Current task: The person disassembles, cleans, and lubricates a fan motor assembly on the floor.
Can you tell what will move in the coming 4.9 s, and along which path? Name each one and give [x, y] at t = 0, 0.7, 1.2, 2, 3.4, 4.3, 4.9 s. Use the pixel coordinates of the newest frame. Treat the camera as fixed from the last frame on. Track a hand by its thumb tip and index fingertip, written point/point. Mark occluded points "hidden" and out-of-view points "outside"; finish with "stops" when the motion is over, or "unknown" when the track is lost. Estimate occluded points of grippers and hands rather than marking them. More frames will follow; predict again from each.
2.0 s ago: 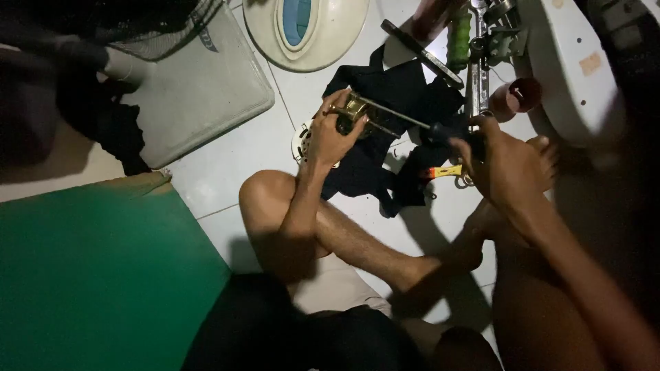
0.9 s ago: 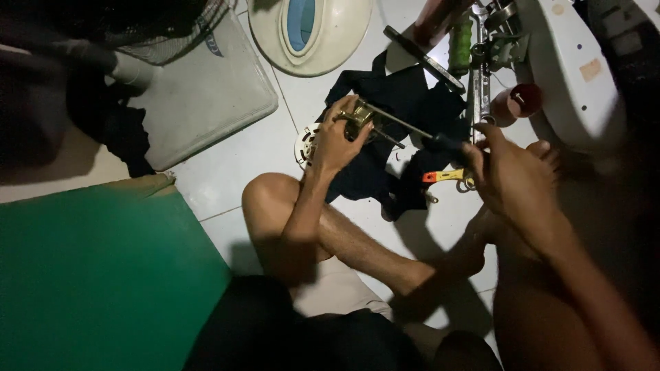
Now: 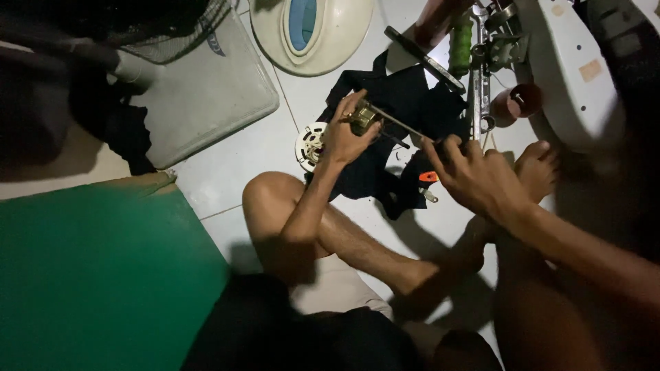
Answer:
brass-colored fan motor with shaft: [362, 118] [363, 126] [363, 123] [336, 125] [344, 113] [341, 116] [346, 127]
long screwdriver with dark handle: [421, 136] [419, 143] [418, 144] [372, 107] hidden hidden [354, 139]
red spray can with straw: [436, 21] [436, 21] [436, 21] [436, 21] [436, 21] outside [434, 271]
left hand: [380, 126]/[364, 91] [381, 129]/[371, 99] [378, 124]/[370, 96] [292, 94]/[341, 76] [291, 101]/[334, 103] [305, 127]/[330, 103] [308, 131]/[334, 127]
right hand: [454, 164]/[431, 141] [443, 165]/[423, 143] [438, 167]/[422, 151] [388, 141]/[384, 102] [360, 182]/[363, 74] outside [408, 264]/[437, 228]

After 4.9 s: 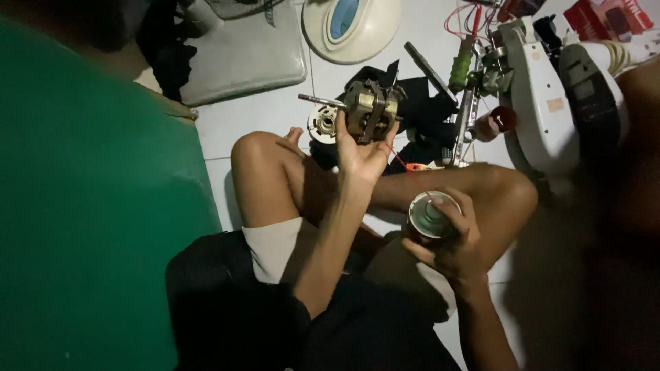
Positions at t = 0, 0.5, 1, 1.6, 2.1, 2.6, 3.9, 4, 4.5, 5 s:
brass-colored fan motor with shaft: [371, 110] [373, 112] [374, 111] [376, 115] [376, 117] [367, 128] [369, 128] [377, 125] [380, 122] [383, 118]
red spray can with straw: [431, 227] [423, 219] [436, 218] [432, 216] [435, 213] [437, 207] [450, 206] [451, 201] [441, 187] [447, 203]
left hand: [338, 104]/[360, 109] [341, 105]/[361, 113] [345, 96]/[367, 100] [357, 84]/[376, 98] [353, 92]/[368, 105] [362, 103]/[382, 114] [349, 92]/[376, 109] [356, 88]/[395, 105] [360, 94]/[388, 111] [356, 105]/[381, 115]
right hand: [402, 236]/[438, 199] [400, 229]/[425, 194] [433, 205]/[439, 179] [417, 220]/[429, 191] [438, 208]/[431, 186] [413, 220]/[431, 173] [426, 215]/[444, 157] [428, 210]/[449, 148] [413, 191]/[436, 141] [421, 204]/[457, 163]

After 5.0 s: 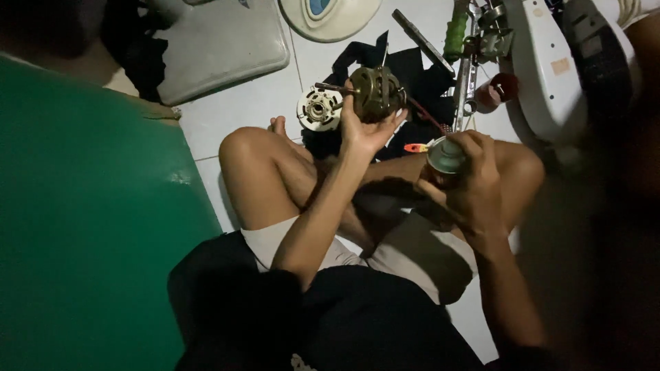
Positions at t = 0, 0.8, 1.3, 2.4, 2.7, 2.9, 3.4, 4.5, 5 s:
brass-colored fan motor with shaft: [375, 94] [374, 83] [367, 75] [375, 86] [379, 92] [381, 95] [380, 111] [373, 100] [360, 95]
red spray can with straw: [445, 177] [431, 178] [437, 167] [444, 173] [446, 162] [455, 156] [463, 160] [442, 184] outside
left hand: [346, 82]/[373, 91] [371, 82]/[356, 92] [392, 80]/[348, 64] [400, 100]/[370, 69] [400, 104]/[372, 75] [401, 109]/[373, 79] [379, 91]/[387, 92] [350, 67]/[377, 78] [334, 63]/[365, 75]
right hand: [419, 180]/[454, 135] [411, 164]/[435, 124] [412, 160]/[445, 114] [424, 160]/[451, 117] [423, 147]/[458, 103] [429, 139]/[467, 96] [436, 149]/[475, 99] [416, 171]/[448, 130] outside

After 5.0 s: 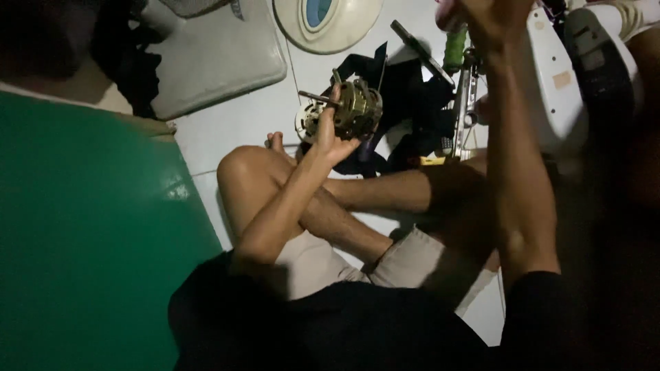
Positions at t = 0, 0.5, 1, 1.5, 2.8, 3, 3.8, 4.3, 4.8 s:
brass-colored fan motor with shaft: [354, 109] [347, 100] [346, 98] [355, 116] [352, 113] [351, 117] [349, 115] [339, 109] [353, 113]
red spray can with straw: [454, 12] hidden hidden hidden [428, 15] stops
black cloth rag: [433, 103] [433, 103] [433, 103] [452, 108] [441, 132] [439, 127] [450, 135] [472, 107] [382, 146]
left hand: [326, 78]/[358, 88] [315, 77]/[348, 79] [316, 83]/[336, 78] [325, 91]/[352, 85] [321, 96]/[346, 86] [321, 99]/[345, 89] [324, 102]/[346, 91] [324, 99]/[345, 90] [334, 101]/[347, 89]

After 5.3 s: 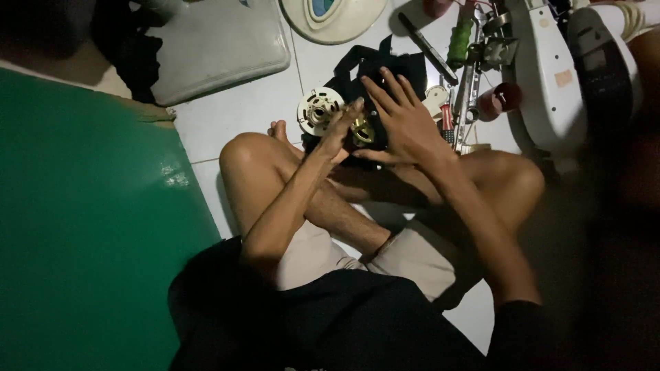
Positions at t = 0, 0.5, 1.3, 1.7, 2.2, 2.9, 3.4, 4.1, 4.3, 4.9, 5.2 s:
brass-colored fan motor with shaft: [363, 128] [363, 122] [360, 105] [372, 95] [371, 94] [365, 125] [358, 113] [372, 108] [368, 103] [372, 124] [373, 115]
black cloth rag: [384, 103] [380, 113] [375, 127] [357, 104] [355, 110] [368, 99] [378, 122] [361, 115] [373, 130] [386, 115] [380, 118]
left hand: [359, 102]/[364, 96] [356, 103]/[357, 97] [327, 97]/[325, 88] [319, 130]/[322, 102] [322, 126]/[334, 94] [329, 85]/[363, 88] [328, 90]/[353, 91] [348, 121]/[336, 93] [333, 90]/[343, 89] [358, 93]/[360, 97] [357, 90]/[366, 90]
right hand: [359, 150]/[364, 88] [356, 161]/[373, 102] [352, 161]/[364, 135] [338, 136]/[347, 107] [339, 146]/[348, 111] [353, 151]/[350, 101] [357, 163]/[368, 133] [319, 149]/[333, 111] [357, 163]/[360, 134] [387, 130]/[384, 109] [382, 114]/[380, 111]

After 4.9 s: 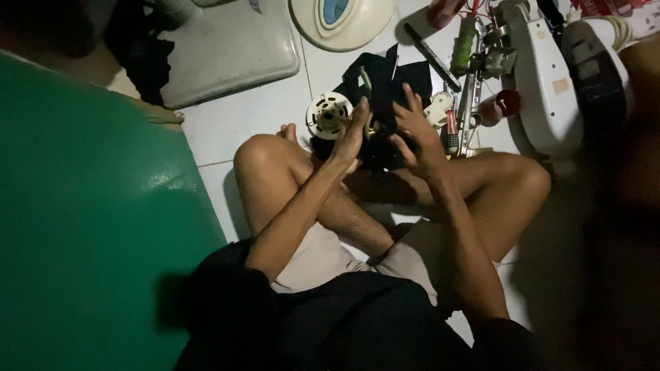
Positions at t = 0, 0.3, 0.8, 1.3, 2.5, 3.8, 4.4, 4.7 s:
brass-colored fan motor with shaft: [375, 128] [375, 120] [379, 116] [384, 122] [391, 152] [388, 160] stops
black cloth rag: [390, 118] [384, 121] [389, 124] [504, 101] [405, 123] [408, 131] stops
left hand: [362, 97]/[363, 102] [361, 95]/[369, 96] [367, 97]/[377, 100] [370, 100]/[371, 102] [389, 120]/[386, 147] [395, 136]/[389, 144] [389, 145]/[386, 153] [393, 143]/[375, 153]
right hand: [390, 134]/[388, 112] [386, 117]/[384, 115] [395, 108]/[402, 103] [541, 124]/[529, 105] [409, 124]/[395, 103] [410, 116]/[407, 101] [416, 126]/[412, 108] [418, 121]/[403, 113]

